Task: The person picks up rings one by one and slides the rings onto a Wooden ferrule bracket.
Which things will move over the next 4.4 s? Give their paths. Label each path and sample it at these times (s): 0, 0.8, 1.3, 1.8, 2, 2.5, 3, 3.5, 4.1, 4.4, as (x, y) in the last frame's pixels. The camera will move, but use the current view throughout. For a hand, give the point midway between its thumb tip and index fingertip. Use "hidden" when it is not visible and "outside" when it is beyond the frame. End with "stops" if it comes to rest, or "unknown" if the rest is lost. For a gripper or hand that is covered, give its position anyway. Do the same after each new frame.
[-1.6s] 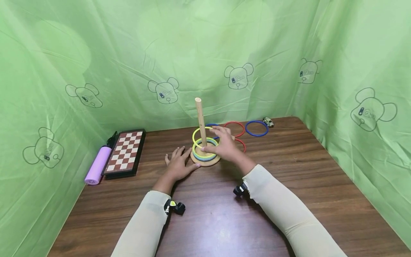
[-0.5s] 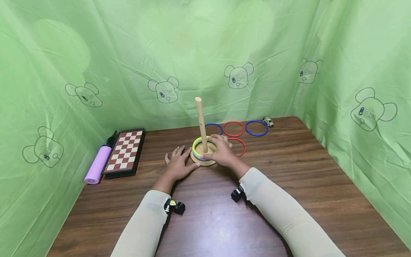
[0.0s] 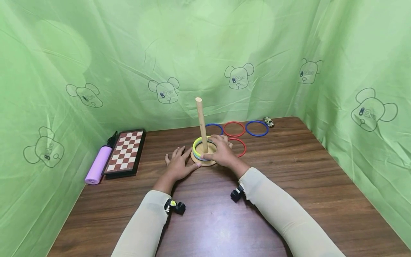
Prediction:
right hand: (203, 148) (204, 146) (214, 142) (226, 142) (229, 142) (232, 145) (232, 148) (232, 148) (233, 147) (233, 144)

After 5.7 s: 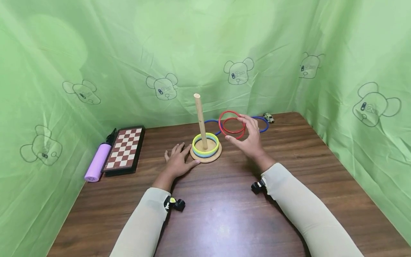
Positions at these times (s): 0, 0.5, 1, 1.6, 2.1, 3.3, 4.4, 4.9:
red plastic ring: (232, 126) (222, 115) (209, 106) (204, 115) (205, 130) (205, 142) stops
right hand: (231, 128) (222, 118) (208, 110) (202, 118) (203, 130) (204, 142) stops

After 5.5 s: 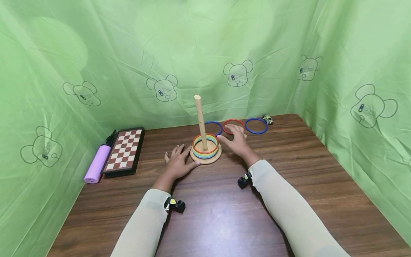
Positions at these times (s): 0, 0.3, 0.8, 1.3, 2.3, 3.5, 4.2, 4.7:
right hand: (220, 131) (224, 130) (230, 129) (234, 127) (232, 129) (233, 130) stops

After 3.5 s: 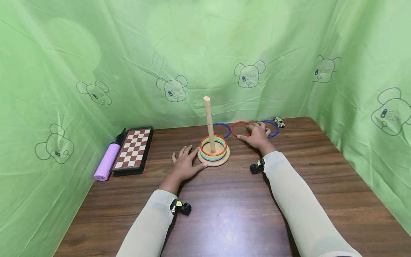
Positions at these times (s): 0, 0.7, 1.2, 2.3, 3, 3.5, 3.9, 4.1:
red plastic ring: (242, 130) (243, 130) (245, 132) (240, 117) (232, 106) (217, 104) (214, 118) (214, 123)
right hand: (242, 132) (244, 132) (245, 134) (241, 120) (233, 111) (219, 110) (216, 122) (216, 128)

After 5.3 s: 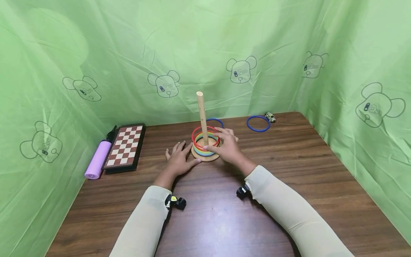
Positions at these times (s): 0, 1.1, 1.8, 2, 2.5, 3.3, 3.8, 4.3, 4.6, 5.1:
right hand: (207, 141) (208, 145) (209, 145) (208, 145) (208, 145) (220, 134) (228, 130) (241, 127) (247, 126) (254, 125)

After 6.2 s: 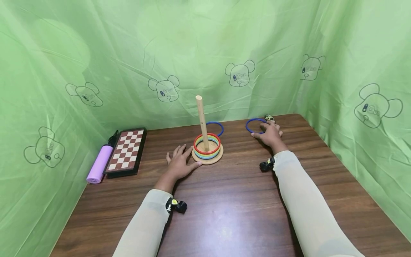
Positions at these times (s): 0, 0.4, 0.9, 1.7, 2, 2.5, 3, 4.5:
blue plastic ring: (258, 127) (257, 127) (256, 128) (254, 127) (251, 126) (246, 123) (239, 119) (220, 98)
right hand: (257, 129) (257, 129) (257, 129) (256, 128) (254, 128) (251, 126) (244, 122) (226, 104)

